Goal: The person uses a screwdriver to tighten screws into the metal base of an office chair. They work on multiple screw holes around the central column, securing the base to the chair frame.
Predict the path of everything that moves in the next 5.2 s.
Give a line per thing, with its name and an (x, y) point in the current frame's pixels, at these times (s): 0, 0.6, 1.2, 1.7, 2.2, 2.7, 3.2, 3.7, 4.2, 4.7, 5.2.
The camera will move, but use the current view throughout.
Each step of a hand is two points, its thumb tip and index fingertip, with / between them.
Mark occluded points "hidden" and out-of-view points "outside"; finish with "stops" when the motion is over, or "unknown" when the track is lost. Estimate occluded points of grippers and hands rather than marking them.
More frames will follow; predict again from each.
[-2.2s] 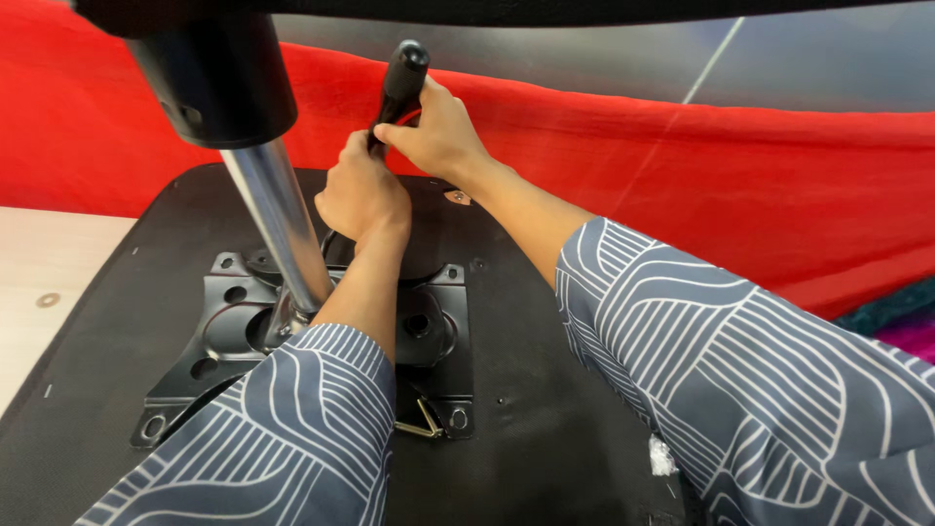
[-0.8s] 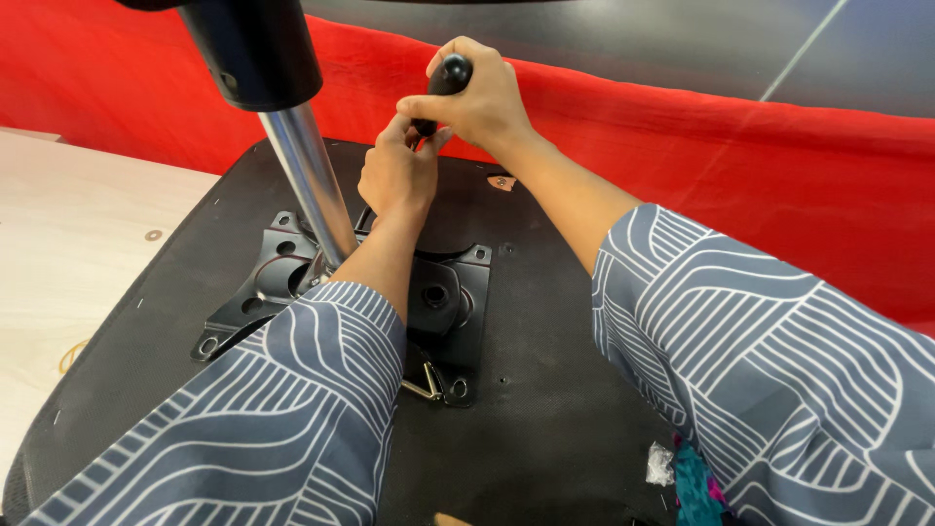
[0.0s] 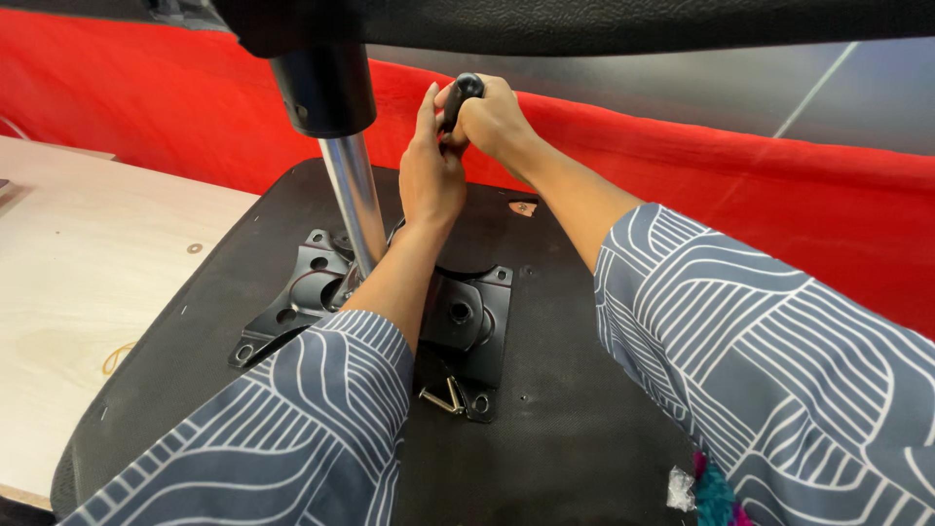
black-handled screwdriver: (451, 115) (424, 109) (413, 112) (431, 117) (419, 119) (432, 125) (428, 126) (438, 123) (433, 114) (429, 130) (430, 137)
left hand: (447, 151)/(435, 83) (448, 130)/(421, 113) (417, 130)/(411, 119) (447, 142)/(423, 132) (433, 141)/(416, 134) (446, 143)/(421, 112) (447, 150)/(418, 136) (435, 136)/(429, 124) (443, 126)/(433, 121) (440, 130)/(433, 111) (451, 131)/(443, 109)
right hand: (462, 129)/(443, 109) (432, 123)/(420, 64) (396, 101)/(414, 66) (409, 98)/(428, 84) (422, 111)/(410, 79) (424, 118)/(427, 78) (408, 135)/(429, 103) (414, 122)/(435, 69) (414, 112)/(424, 63) (426, 104)/(433, 66) (421, 114)/(438, 66)

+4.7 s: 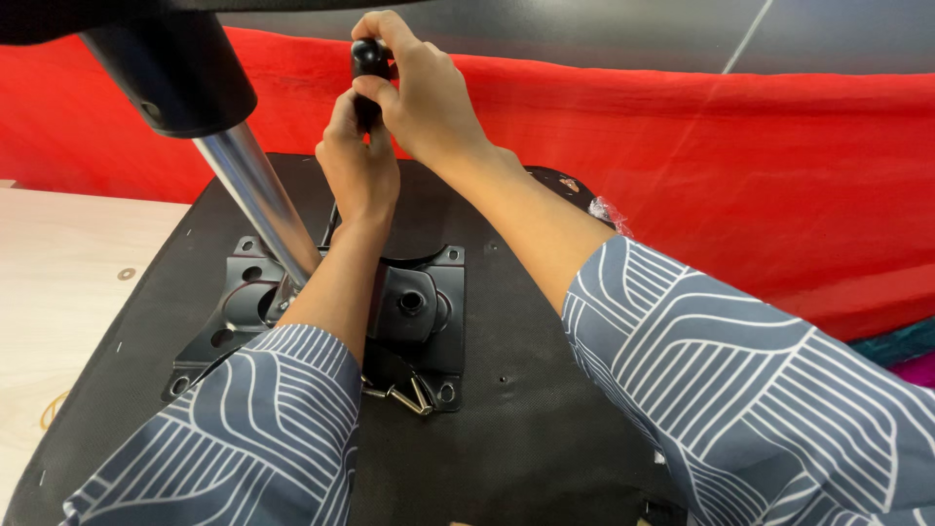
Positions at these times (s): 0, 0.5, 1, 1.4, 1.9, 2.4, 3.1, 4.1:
black-handled screwdriver: (367, 108) (368, 116) (376, 107) (376, 94) (370, 93) (365, 100) (368, 95) (386, 79)
left hand: (380, 107)/(369, 85) (392, 106)/(380, 82) (381, 127)/(375, 89) (394, 104)/(378, 87) (379, 110)/(372, 82) (381, 105)/(361, 79) (381, 105)/(368, 87) (400, 99)/(386, 85)
right hand: (357, 79)/(357, 33) (352, 91)/(361, 32) (357, 80)/(373, 57) (361, 64)/(382, 34) (364, 57)/(379, 38) (359, 67)/(369, 51) (370, 67)/(358, 18) (364, 72)/(400, 34)

